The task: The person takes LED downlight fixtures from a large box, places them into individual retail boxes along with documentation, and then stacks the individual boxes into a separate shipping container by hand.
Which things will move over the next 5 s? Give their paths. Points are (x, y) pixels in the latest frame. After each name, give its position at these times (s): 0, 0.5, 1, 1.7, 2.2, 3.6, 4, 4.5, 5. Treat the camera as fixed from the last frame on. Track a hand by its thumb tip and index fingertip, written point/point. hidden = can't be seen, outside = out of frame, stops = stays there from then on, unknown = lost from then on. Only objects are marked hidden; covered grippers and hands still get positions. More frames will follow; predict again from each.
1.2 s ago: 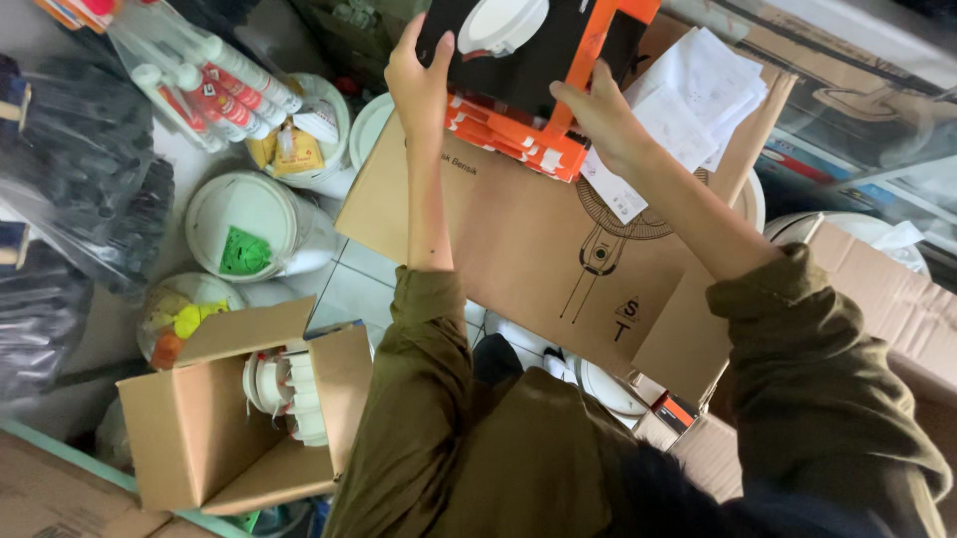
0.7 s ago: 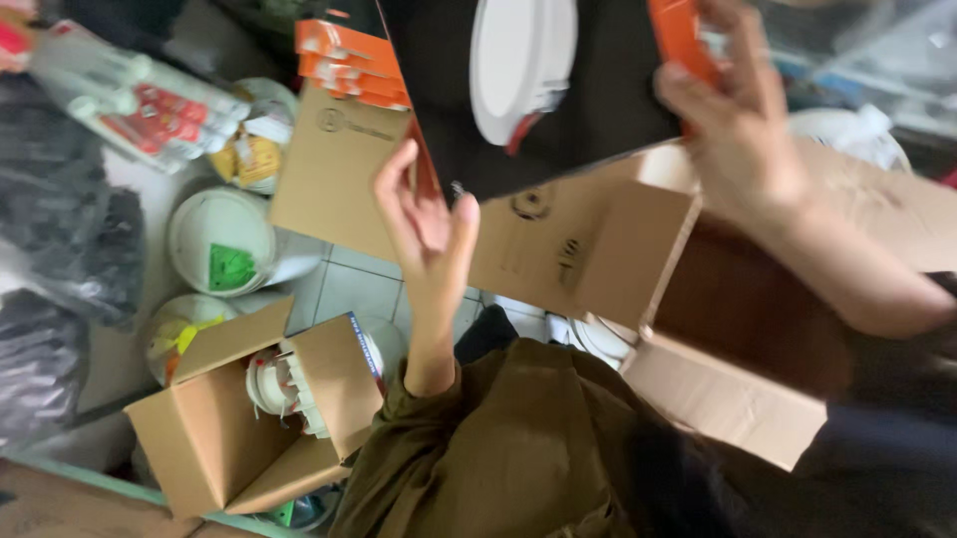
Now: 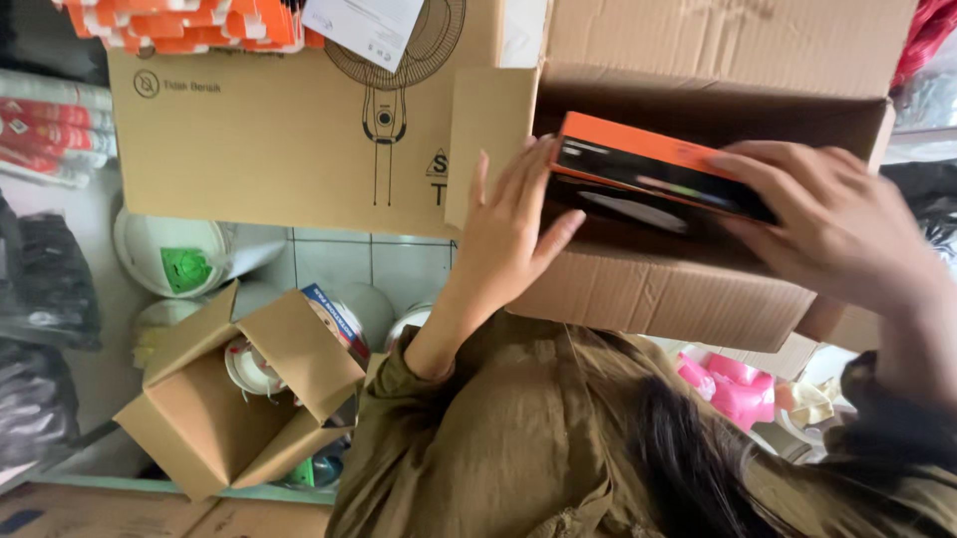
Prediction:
black and orange downlight retail box: (658, 182) (595, 216) (596, 225) (593, 225) (610, 233) (635, 92) (643, 65) (630, 108) (614, 142)
large open brown shipping carton: (703, 187) (703, 187) (703, 187) (703, 187) (705, 189) (739, 40) (736, 52) (744, 122) (735, 117)
left hand: (575, 216)/(550, 143) (571, 220)/(563, 162) (556, 207)/(562, 168) (529, 203)/(570, 162) (533, 189)/(520, 117) (552, 7)/outside (612, 94)/(605, 28) (608, 233)/(609, 172) (594, 213)/(602, 184)
right hand: (738, 224)/(737, 155) (638, 239)/(608, 197) (626, 242)/(588, 201) (613, 236)/(609, 205) (664, 321)/(630, 259) (665, 135)/(677, 135) (650, 182)/(663, 136) (675, 128)/(706, 45) (650, 167)/(663, 105)

